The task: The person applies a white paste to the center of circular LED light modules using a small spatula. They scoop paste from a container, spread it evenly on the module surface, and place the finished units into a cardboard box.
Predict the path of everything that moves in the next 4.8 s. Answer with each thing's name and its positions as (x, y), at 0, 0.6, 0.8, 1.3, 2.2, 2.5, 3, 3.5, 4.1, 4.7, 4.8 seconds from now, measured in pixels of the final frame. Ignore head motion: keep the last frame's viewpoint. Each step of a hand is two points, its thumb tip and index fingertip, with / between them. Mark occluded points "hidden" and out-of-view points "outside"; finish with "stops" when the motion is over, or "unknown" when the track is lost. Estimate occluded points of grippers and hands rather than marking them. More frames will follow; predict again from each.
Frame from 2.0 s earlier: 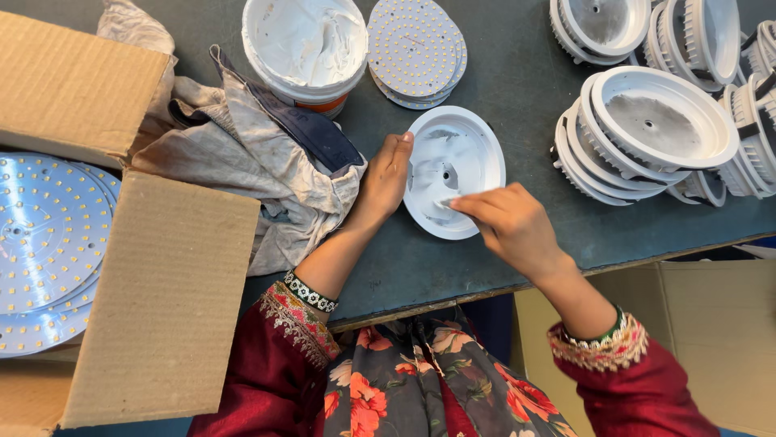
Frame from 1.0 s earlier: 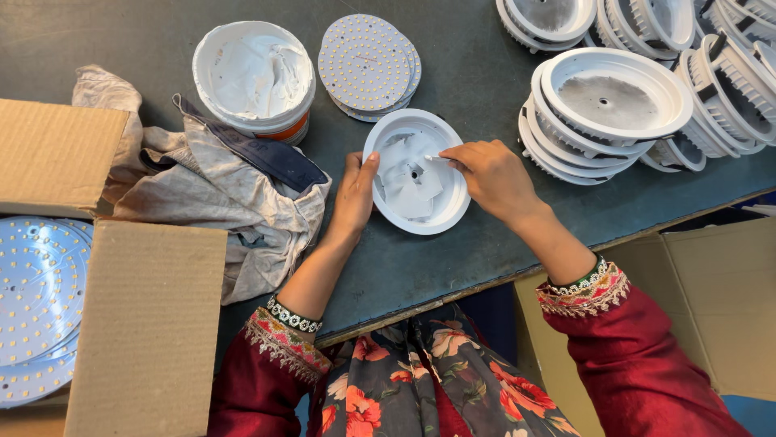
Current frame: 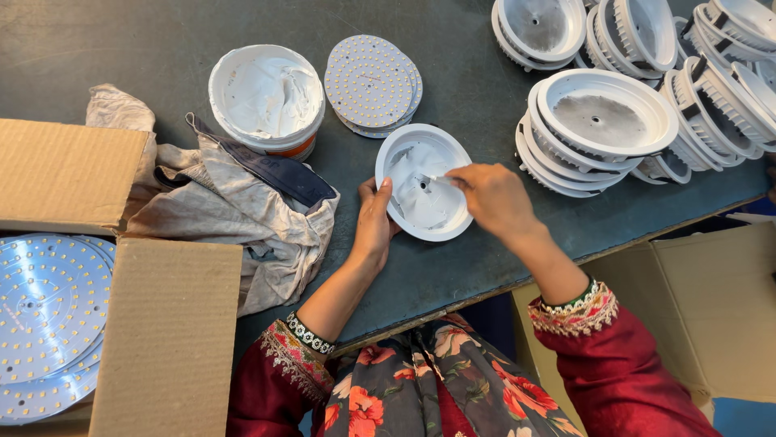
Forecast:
small metal spatula: (450, 181) (504, 184) (514, 202) (512, 208) (440, 204) (408, 206) (414, 245) (423, 170) (397, 172) (422, 218) (488, 209)
white round lamp housing: (426, 182) (454, 203) (461, 210) stops
round LED board: (369, 81) (369, 81) (369, 81) (363, 73) (395, 188) (389, 192) (374, 185) (397, 196) (395, 200) (368, 185) (375, 184)
left hand: (384, 180)/(387, 178) (413, 209)/(418, 215) (390, 172)/(374, 162) (399, 112)/(351, 48) (355, 210)/(381, 123) (342, 201)/(397, 139) (337, 191)/(358, 138) (364, 211)/(397, 145) (378, 236)/(383, 141) (342, 203)/(357, 130) (324, 184)/(365, 129)
right hand: (457, 183)/(450, 173) (525, 191)/(519, 175) (532, 203)/(520, 190) (531, 218)/(518, 204) (471, 224)/(461, 205) (439, 228)/(423, 212) (446, 265)/(429, 249) (447, 189)/(437, 169) (412, 200)/(403, 176) (450, 236)/(442, 213) (508, 205)/(495, 196)

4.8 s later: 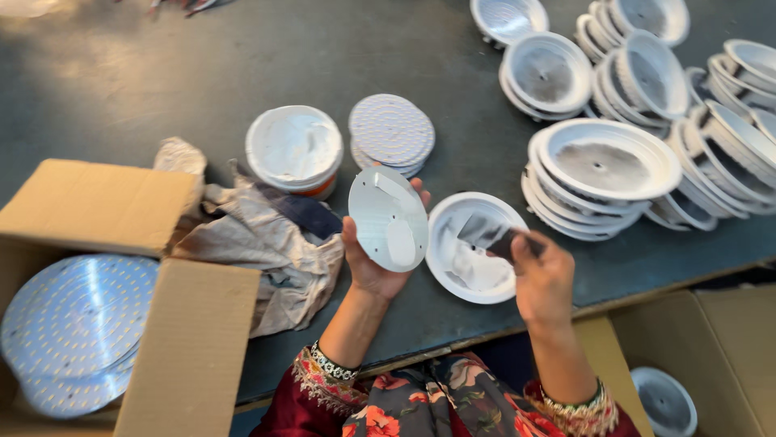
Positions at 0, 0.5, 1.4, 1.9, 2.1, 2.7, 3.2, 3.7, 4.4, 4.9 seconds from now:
small metal spatula: (498, 240) (488, 228) (433, 252) (539, 243) (534, 241) (456, 208) (450, 208) (432, 200) (411, 215) (421, 197)
round LED board: (388, 218) (404, 229) (395, 238) (396, 235) (404, 225) (420, 238) (412, 233) (415, 234) (405, 232) (403, 232)
left hand: (342, 219)/(382, 170) (342, 222)/(403, 171) (339, 212)/(405, 188) (328, 206)/(397, 176) (344, 201)/(407, 170) (394, 257)/(428, 178) (391, 251)/(414, 174) (399, 253)/(414, 174) (389, 246)/(401, 173) (371, 239)/(405, 173)
right hand: (518, 236)/(505, 228) (520, 226)/(499, 223) (457, 275)/(439, 262) (550, 262)/(541, 255) (562, 252)/(548, 240) (476, 236)/(470, 212) (469, 229)/(460, 209) (446, 224)/(438, 202) (431, 243)/(423, 221) (445, 220)/(433, 203)

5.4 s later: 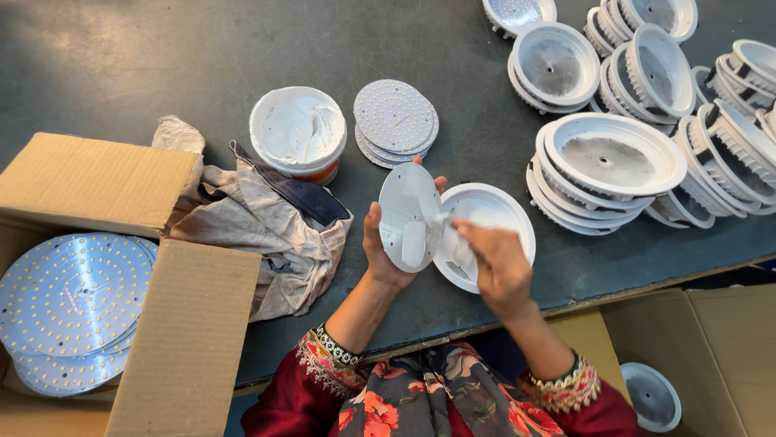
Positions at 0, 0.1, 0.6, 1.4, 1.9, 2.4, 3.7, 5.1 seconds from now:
small metal spatula: (449, 225) (448, 208) (437, 247) (434, 241) (323, 130) hidden (359, 108) (409, 176)
left hand: (369, 206)/(414, 163) (367, 205)/(415, 164) (376, 207)/(401, 163) (358, 207)/(386, 165) (376, 193)/(432, 171) (376, 191)/(425, 170) (364, 188)/(419, 165) (371, 209)/(394, 151)
right hand: (473, 243)/(461, 226) (472, 229)/(461, 213) (459, 265)/(448, 248) (460, 257)/(449, 241) (367, 128)/(332, 126) (313, 133)/(319, 132) (363, 105)/(356, 100) (422, 188)/(413, 168)

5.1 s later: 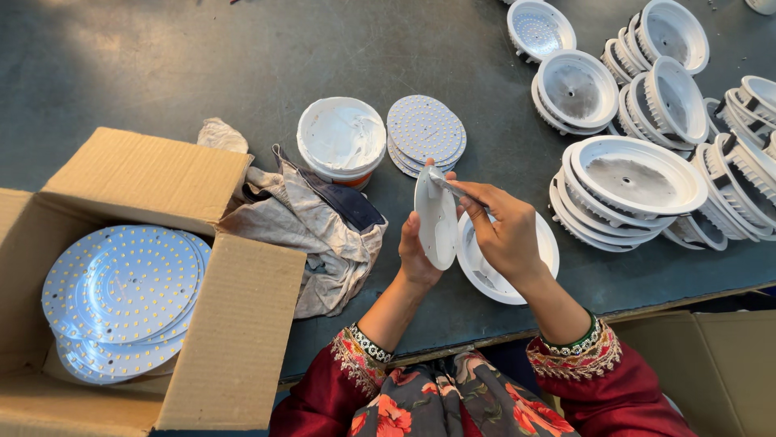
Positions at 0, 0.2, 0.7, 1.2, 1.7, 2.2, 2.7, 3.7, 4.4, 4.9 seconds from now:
small metal spatula: (450, 187) (444, 194) (433, 201) (422, 210) (435, 238) (453, 193) (427, 193) (447, 224) (443, 193) (426, 190)
round LED board: (435, 217) (433, 214) (428, 209) (426, 209) (423, 210) (434, 213) (428, 209) (417, 209) (431, 214) (431, 210)
left hand: (413, 217)/(429, 164) (413, 214)/(421, 162) (404, 210)/(408, 164) (393, 209)/(409, 169) (384, 202)/(410, 169) (390, 198)/(435, 159) (384, 193)/(427, 160) (375, 197)/(416, 158) (395, 210)/(431, 157) (408, 212)/(419, 157)
right hand: (462, 199)/(454, 180) (455, 207)/(447, 188) (445, 212)/(437, 195) (446, 232)/(433, 212) (455, 259)/(442, 241) (482, 209)/(469, 191) (461, 207)/(442, 191) (474, 240)/(457, 228) (470, 208)/(458, 192) (447, 210)/(436, 192)

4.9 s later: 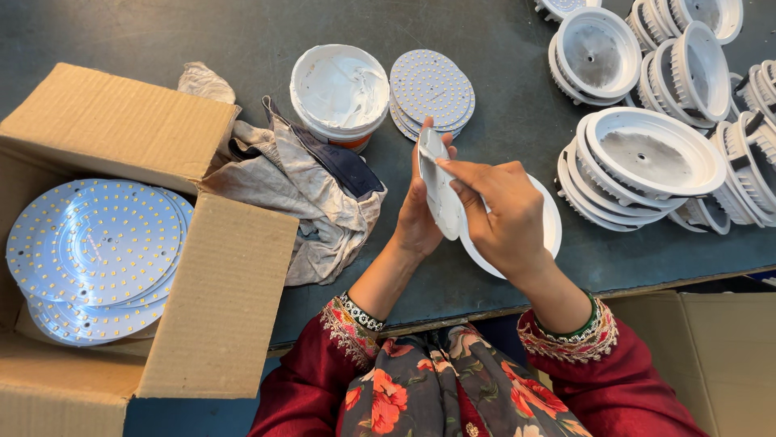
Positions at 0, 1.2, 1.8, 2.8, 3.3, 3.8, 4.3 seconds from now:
small metal spatula: (434, 160) (443, 213) (470, 200) (621, 264) (568, 237) (598, 239) (555, 223)
round LED board: (439, 183) (431, 184) (439, 185) (531, 221) (542, 227) stops
left hand: (413, 183)/(426, 123) (397, 175)/(419, 126) (387, 168)/(435, 124) (533, 259)/(551, 183) (448, 238)/(439, 189) (530, 267)/(514, 227) (384, 246)/(380, 217)
right hand: (456, 184)/(446, 163) (478, 229)/(459, 218) (497, 225)/(489, 205) (633, 272)/(631, 262) (610, 245)/(588, 232) (642, 248)/(615, 233) (597, 230)/(579, 220)

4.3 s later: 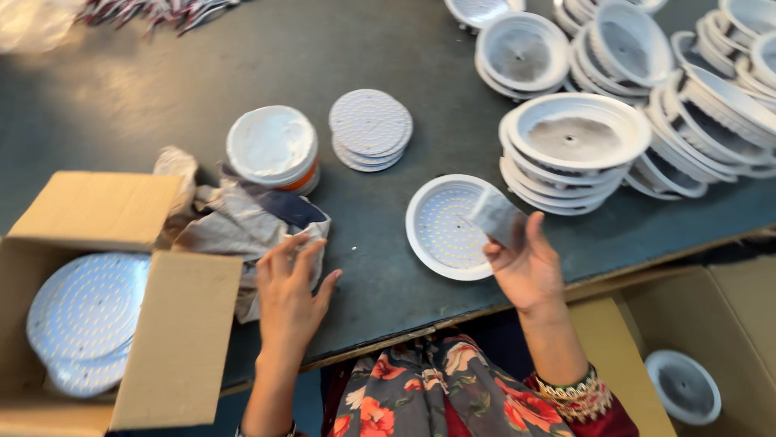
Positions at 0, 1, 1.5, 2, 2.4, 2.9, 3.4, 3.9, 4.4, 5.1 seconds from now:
small metal spatula: (498, 217) (619, 235) (629, 251) (622, 225) (610, 219) (606, 226) (421, 228) (411, 228) (407, 230) (323, 155)
white round lamp housing: (460, 227) (448, 73) outside outside stops
round LED board: (458, 226) (455, 70) outside outside stops
white round lamp housing: (577, 131) (577, 131) (577, 131) (577, 131) (607, 89) (415, 249) (418, 250) (424, 251) (427, 249) (432, 246)
left hand: (331, 273)/(319, 248) (449, 128)/(454, 114) (482, 16)/(482, 9) (530, 30)/(525, 19) (588, 115)/(582, 90) (411, 300)/(427, 289) (400, 213)/(394, 209) (394, 210)/(401, 206) (394, 208)/(400, 205) (400, 205)/(404, 201)
right hand: (539, 214)/(520, 209) (630, 238)/(625, 231) (648, 247)/(642, 235) (641, 228)/(630, 219) (631, 228)/(625, 220) (630, 237)/(623, 225) (443, 244)/(434, 228) (425, 246)/(413, 229) (416, 252)/(402, 240) (359, 156)/(327, 150)

